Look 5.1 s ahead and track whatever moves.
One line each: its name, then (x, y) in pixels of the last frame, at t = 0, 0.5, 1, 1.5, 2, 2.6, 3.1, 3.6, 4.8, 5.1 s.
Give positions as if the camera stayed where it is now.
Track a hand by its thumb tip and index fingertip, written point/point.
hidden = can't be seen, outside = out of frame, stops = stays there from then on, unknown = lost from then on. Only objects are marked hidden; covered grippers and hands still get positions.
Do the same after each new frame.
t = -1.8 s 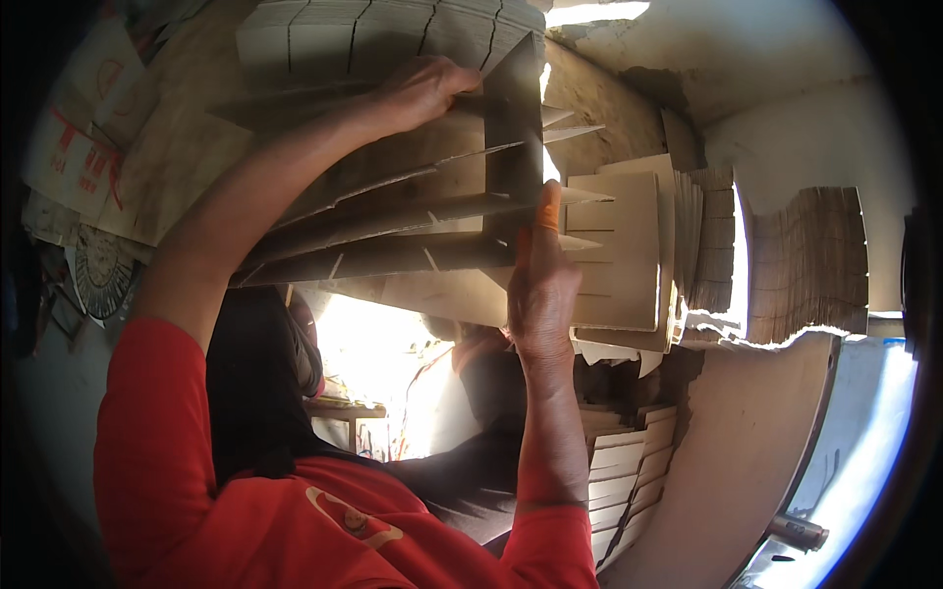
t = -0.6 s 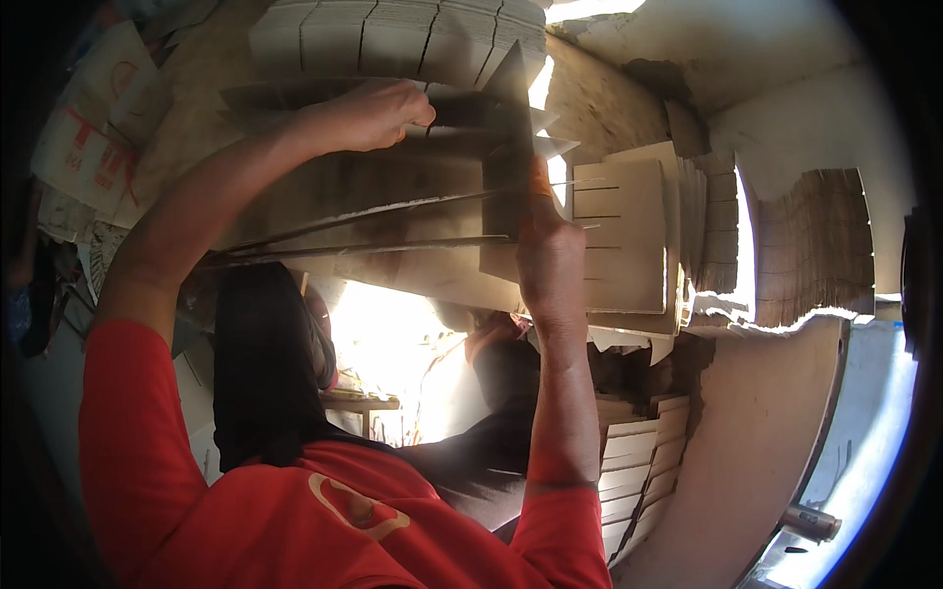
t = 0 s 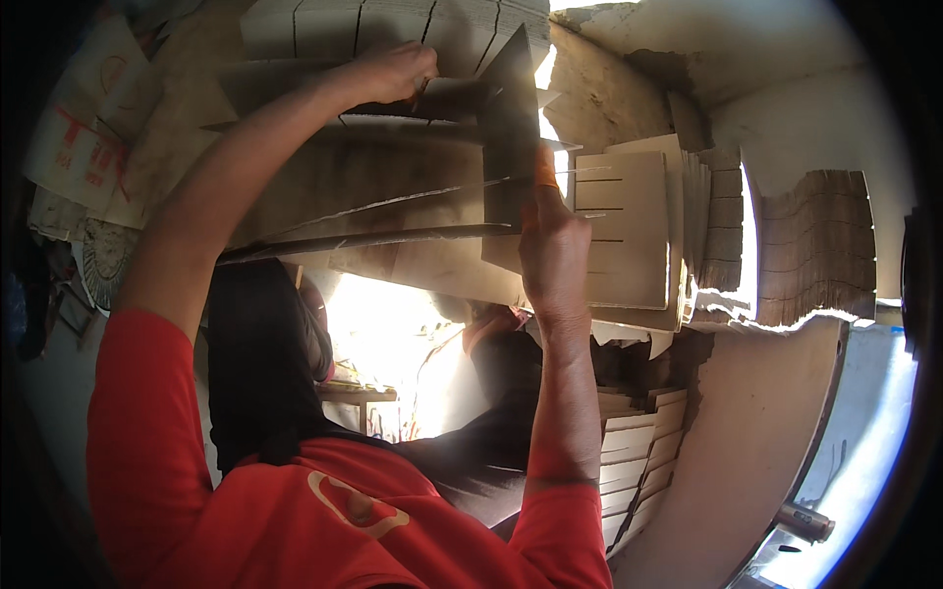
short slotted cardboard sheet: (510, 147) (510, 147) (515, 160) (509, 170) (519, 174) (540, 191) (522, 273) stops
short slotted cardboard sheet: (622, 231) (622, 231) (622, 231) (622, 231) (622, 231) (622, 231) (626, 228) (717, 193) (545, 119) (548, 114)
left hand: (403, 92)/(425, 81) (428, 91)/(438, 81) (429, 90)/(443, 81) (431, 99)/(452, 90) (431, 146)/(437, 106) (291, 135)/(306, 111) (272, 166)/(277, 113) (337, 219)/(345, 165) (358, 166)/(366, 138) (363, 179)/(371, 138)
right hand: (536, 228)/(558, 148) (546, 219)/(559, 151) (548, 218)/(553, 154) (544, 222)/(546, 158) (537, 194)/(535, 166) (574, 214)/(570, 205) (630, 258)/(682, 248) (723, 255)/(738, 258) (620, 177)/(652, 112) (624, 168)/(656, 104)

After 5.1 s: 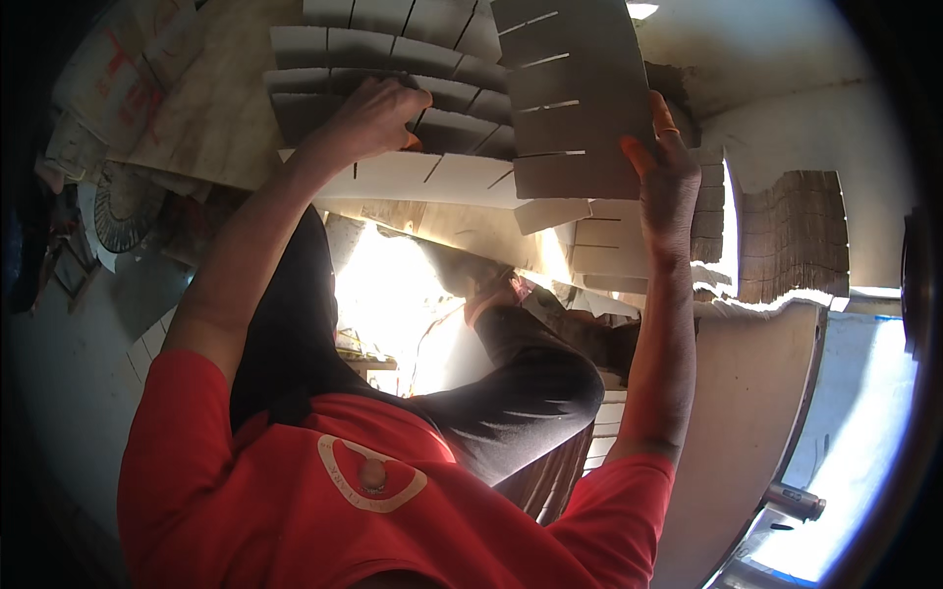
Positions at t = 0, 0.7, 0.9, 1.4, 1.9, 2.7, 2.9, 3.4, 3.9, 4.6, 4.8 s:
cardboard divider grid of long slotted strips: (415, 124) (414, 123) (413, 124) (413, 122) (414, 119) (409, 116) (412, 121) (426, 121) (455, 128) (429, 120) (415, 112)
short slotted cardboard sheet: (575, 96) (574, 98) (580, 99) (560, 102) (537, 103) (533, 102) (527, 108) (493, 117) (495, 125) stops
short slotted cardboard sheet: (607, 240) (607, 240) (607, 240) (607, 240) (607, 240) (607, 240) (607, 240) (607, 240) (621, 210) (714, 153) (603, 97)
left hand: (408, 139)/(419, 104) (406, 148)/(412, 113) (404, 148)/(411, 114) (405, 148)/(411, 115) (411, 148)/(411, 119) (412, 55)/(426, 46) (415, 59)/(416, 50) (424, 57)/(429, 48) (401, 112)/(423, 73) (380, 164)/(389, 120) (383, 170)/(392, 137)
right hand: (629, 142)/(654, 96) (629, 145)/(650, 100) (631, 146)/(656, 99) (616, 149)/(640, 104) (592, 150)/(614, 103) (592, 154)/(607, 107) (584, 153)/(596, 107) (509, 190)/(507, 133) (640, 236)/(667, 227) (708, 205)/(727, 207) (648, 148)/(686, 108)

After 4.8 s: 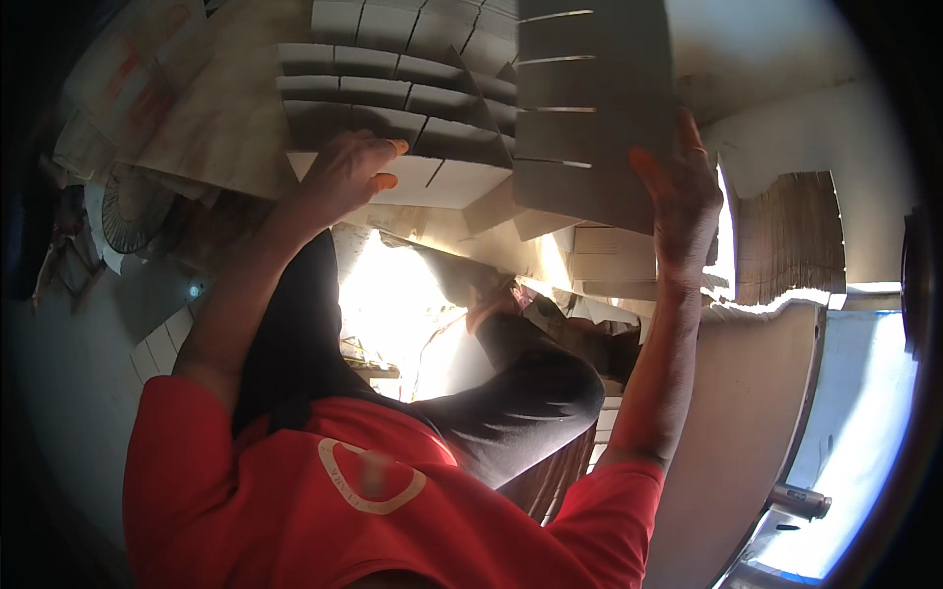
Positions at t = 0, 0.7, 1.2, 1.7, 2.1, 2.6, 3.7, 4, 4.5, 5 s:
cardboard divider grid of long slotted strips: (420, 124) (397, 115) (393, 114) (425, 125) (439, 135) (441, 137) (436, 136) (438, 130) (374, 116) (340, 108)
short slotted cardboard sheet: (595, 106) (473, 86) (454, 89) (420, 124) (429, 128) stops
short slotted cardboard sheet: (611, 253) (611, 253) (611, 253) (611, 253) (617, 218) (620, 220) (663, 211) (701, 187) (432, 65) (361, 78)
left hand: (389, 179)/(398, 147) (395, 167)/(402, 156) (395, 164)/(402, 153) (392, 168)/(406, 147) (353, 167)/(366, 121) (350, 165)/(355, 120) (342, 164)/(344, 126) (341, 164)/(341, 124) (345, 164)/(350, 148) (349, 164)/(353, 150)
right hand: (640, 154)/(675, 114) (531, 112)/(550, 61) (501, 111)/(504, 57) (454, 174)/(465, 118) (639, 248)/(663, 238) (644, 250)/(670, 252) (684, 235)/(686, 257) (723, 220)/(718, 225) (531, 99)/(564, 54) (437, 101)/(450, 54)

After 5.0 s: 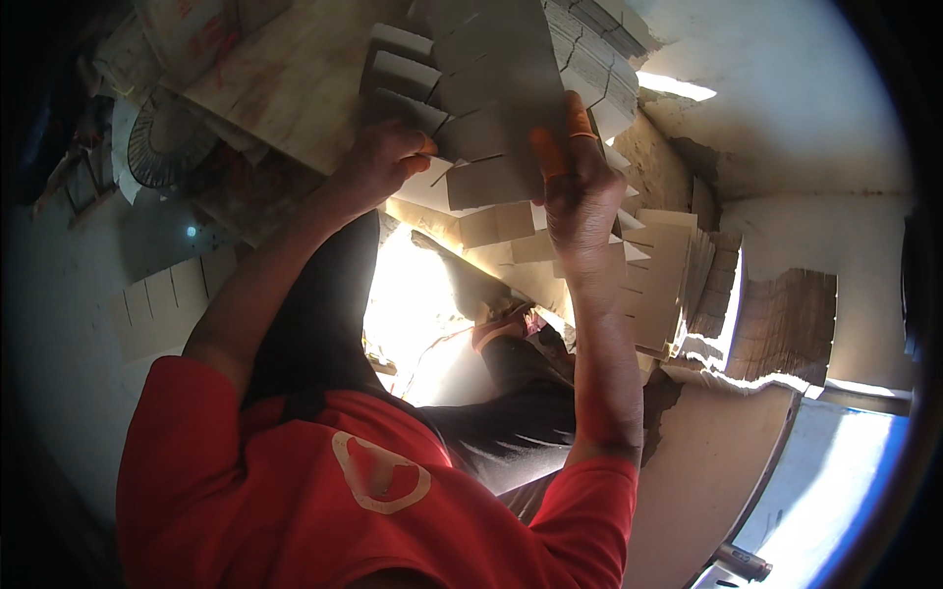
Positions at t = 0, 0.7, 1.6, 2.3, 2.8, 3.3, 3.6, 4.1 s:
cardboard divider grid of long slotted strips: (430, 106) (419, 99) (511, 138) (506, 149) (495, 150) (498, 153) (496, 168) (517, 198)
short slotted cardboard sheet: (498, 100) (481, 96) (460, 101) (455, 120) (440, 134) (447, 145) hidden hidden
left hand: (423, 165)/(431, 152) (428, 166)/(435, 151) (427, 162)/(432, 151) (431, 169)/(435, 157) (421, 180)/(434, 162) (414, 174)/(453, 125) (411, 129)/(460, 79) (415, 166)/(434, 105)
right hand: (542, 140)/(569, 99) (532, 138)/(552, 95) (486, 158)/(503, 92) (475, 176)/(485, 109) (450, 215)/(456, 158) (545, 125)/(585, 121) (479, 192)/(505, 139) (511, 208)/(517, 187)

